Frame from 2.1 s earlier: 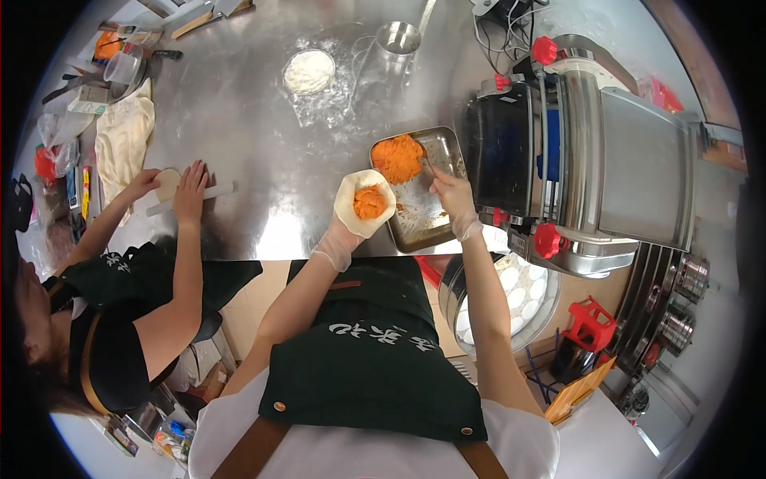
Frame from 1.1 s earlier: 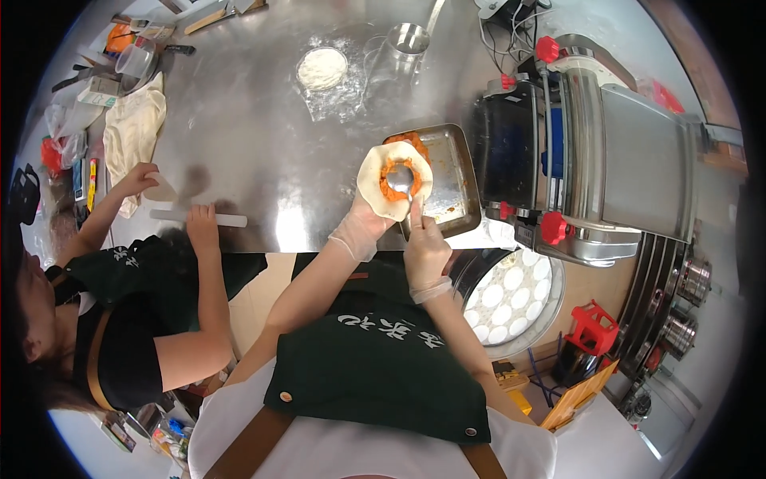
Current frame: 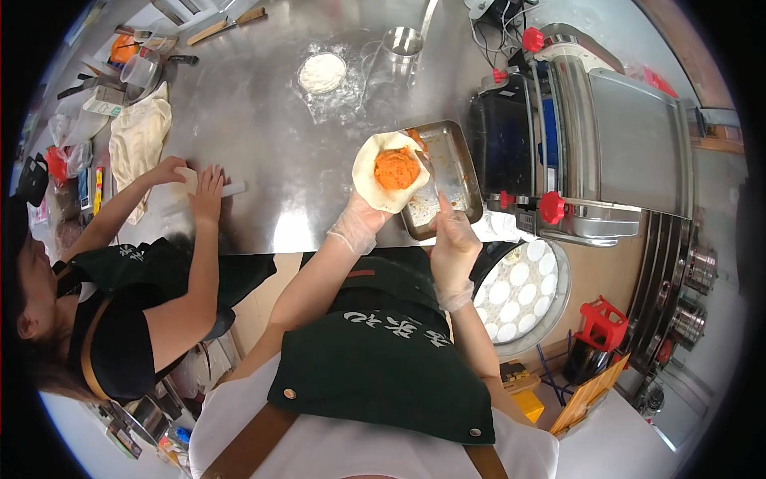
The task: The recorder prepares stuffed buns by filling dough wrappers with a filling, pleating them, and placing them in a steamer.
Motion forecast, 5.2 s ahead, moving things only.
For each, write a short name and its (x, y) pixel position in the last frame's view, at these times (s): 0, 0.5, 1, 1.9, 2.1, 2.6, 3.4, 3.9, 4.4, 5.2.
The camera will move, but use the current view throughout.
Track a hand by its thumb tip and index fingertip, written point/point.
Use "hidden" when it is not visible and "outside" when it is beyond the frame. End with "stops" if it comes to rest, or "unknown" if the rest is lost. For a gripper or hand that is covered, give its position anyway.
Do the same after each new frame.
dough wrapper with orange filling (bun): (390, 171) (381, 171) (393, 176) (396, 190) (398, 191) (403, 197) (407, 199) (414, 199) (416, 201) (418, 208)
metal spoon: (432, 182) (447, 195) hidden hidden hidden hidden hidden hidden hidden hidden
left hand: (407, 157)/(411, 150) (366, 143)/(394, 138) (375, 143)/(415, 134) (381, 170)/(412, 144) (385, 168)/(413, 144) (392, 171)/(429, 152) (420, 199)/(422, 174) (430, 203)/(430, 182) (438, 207)/(439, 191) (437, 212)/(443, 194)
right hand: (430, 222)/(430, 198) (454, 222)/(454, 203) (418, 217)/(434, 207) (437, 218)/(445, 203) (438, 218)/(443, 203) (444, 224)/(451, 202) (444, 229)/(445, 196) (444, 229)/(447, 212) (444, 226)/(446, 208) (440, 222)/(445, 207)

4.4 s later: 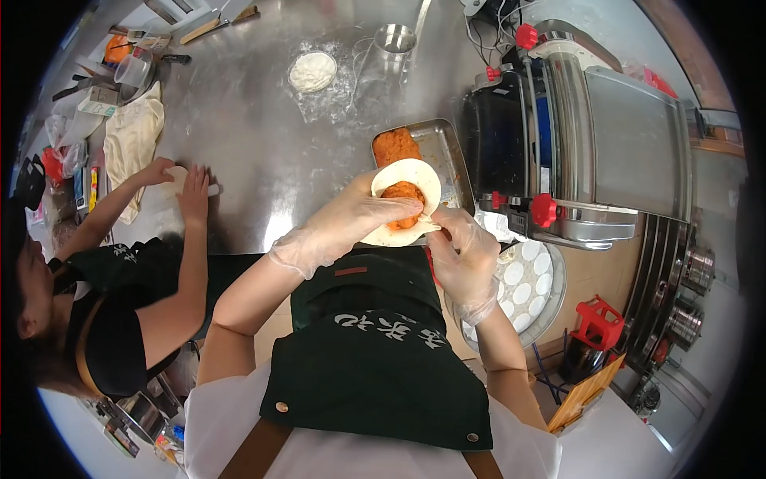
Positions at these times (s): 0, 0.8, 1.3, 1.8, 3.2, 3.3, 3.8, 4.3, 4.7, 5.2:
left hand: (424, 210)/(427, 193) (424, 214)/(431, 195) (423, 217)/(437, 188) (403, 186)/(414, 165) (421, 204)/(435, 199) (420, 208)/(432, 197) (413, 197)/(417, 170) (412, 204)/(424, 178) (408, 209)/(428, 181) (416, 202)/(424, 169)
right hand: (432, 228)/(434, 210) (428, 224)/(433, 209) (431, 225)/(433, 211) (423, 227)/(428, 216) (420, 225)/(427, 211) (421, 226)/(426, 214) (413, 222)/(423, 210) (416, 220)/(423, 211) stops

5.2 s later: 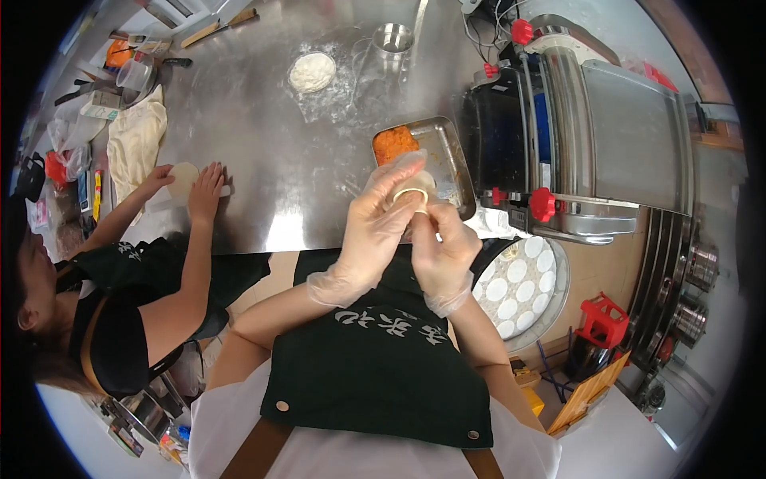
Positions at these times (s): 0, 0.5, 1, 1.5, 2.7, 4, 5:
dough wrapper with orange filling (bun): (412, 193) (415, 195) (419, 203) (436, 205) (454, 235) (348, 220) (344, 220)
left hand: (414, 198)/(421, 165) (415, 203)/(429, 169) (425, 205)/(432, 166) (412, 162)/(451, 185) (405, 219)/(466, 198) (306, 217)/(328, 192) (323, 233)/(328, 201)
right hand: (420, 215)/(423, 209) (422, 213)/(426, 202) (427, 213)/(431, 203) (451, 227)/(464, 218) (460, 250)/(480, 225) (343, 247)/(355, 203) (372, 231)/(376, 195)

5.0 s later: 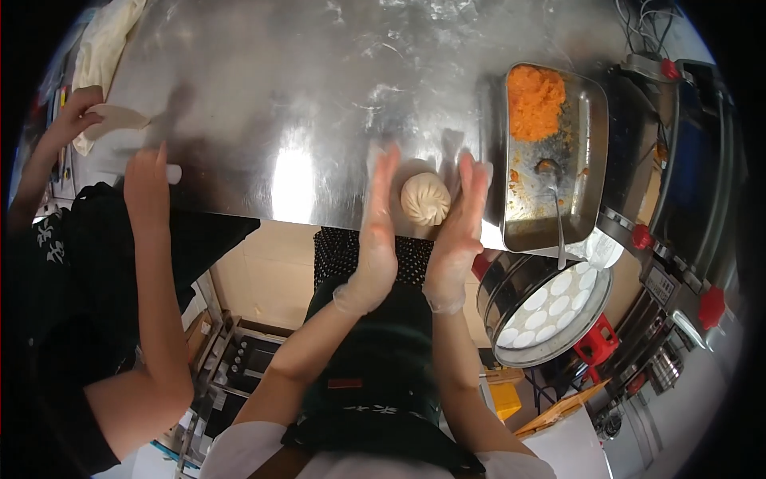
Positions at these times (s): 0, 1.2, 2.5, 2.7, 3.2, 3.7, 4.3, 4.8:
dough wrapper with orange filling (bun): (425, 199) (430, 181) (432, 191) (434, 193) (429, 190) (537, 324) (545, 293) (544, 285)
left hand: (391, 230)/(390, 150) (384, 227)/(399, 149) (397, 239)/(412, 155) (393, 243)/(405, 160) (339, 229)/(365, 175) (510, 295)/(513, 282) (497, 296)/(491, 294) (484, 302)/(479, 298)
right hand: (484, 242)/(481, 164) (502, 237)/(477, 151) (507, 240)/(483, 162) (491, 238)/(485, 169) (425, 212)/(431, 165) (495, 322)/(528, 295) (522, 288)/(538, 282) (513, 286)/(532, 278)

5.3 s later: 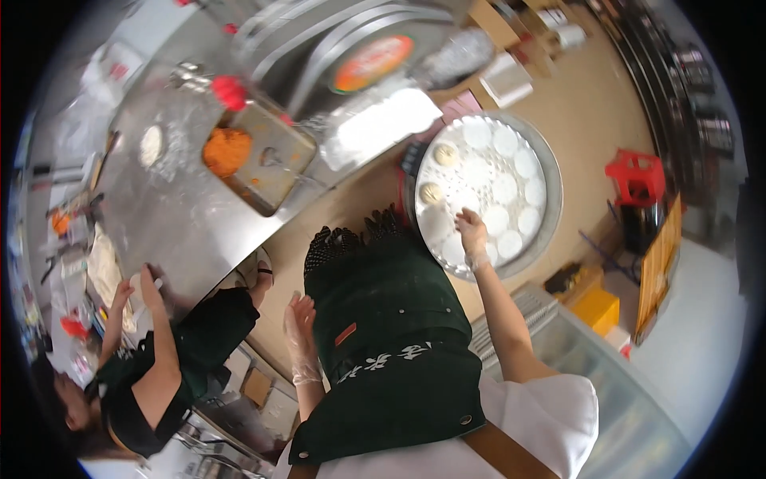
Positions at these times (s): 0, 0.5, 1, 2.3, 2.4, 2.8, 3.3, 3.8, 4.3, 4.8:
metal spoon: (293, 171) (293, 171) (311, 153) (239, 148) (243, 152) (274, 144) (260, 154) (249, 165) (274, 128) (269, 161)
left hand: (287, 305)/(300, 292) (250, 278)/(253, 270) (239, 223)/(237, 213) (277, 185)/(256, 169) stops
right hand: (460, 220)/(462, 208) (290, 232)/(284, 225) (335, 161)/(332, 157) (261, 147)/(259, 142) (268, 153)/(259, 145) (293, 150)/(285, 146) (273, 160)/(272, 160) (266, 167)/(260, 167) (301, 144)/(285, 129) (289, 178)/(283, 165)

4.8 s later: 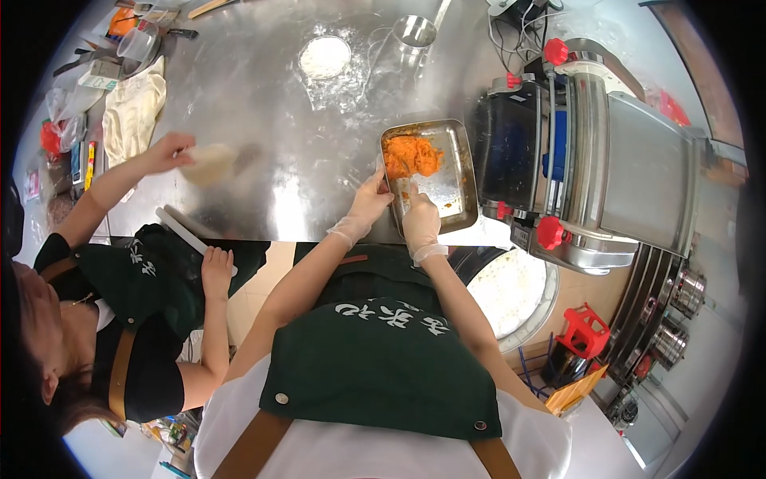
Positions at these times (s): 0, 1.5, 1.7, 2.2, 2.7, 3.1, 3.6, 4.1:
metal spoon: (409, 177) (433, 178) (435, 175) (443, 169) (438, 174) (436, 181) (421, 178) (424, 189)
right hand: (413, 204)/(413, 187) (444, 208)/(439, 186) (446, 203)/(440, 184) (454, 200)/(452, 181) (452, 201)/(447, 181) (452, 204)/(445, 185) (437, 207)/(431, 185) (431, 215)/(428, 203)

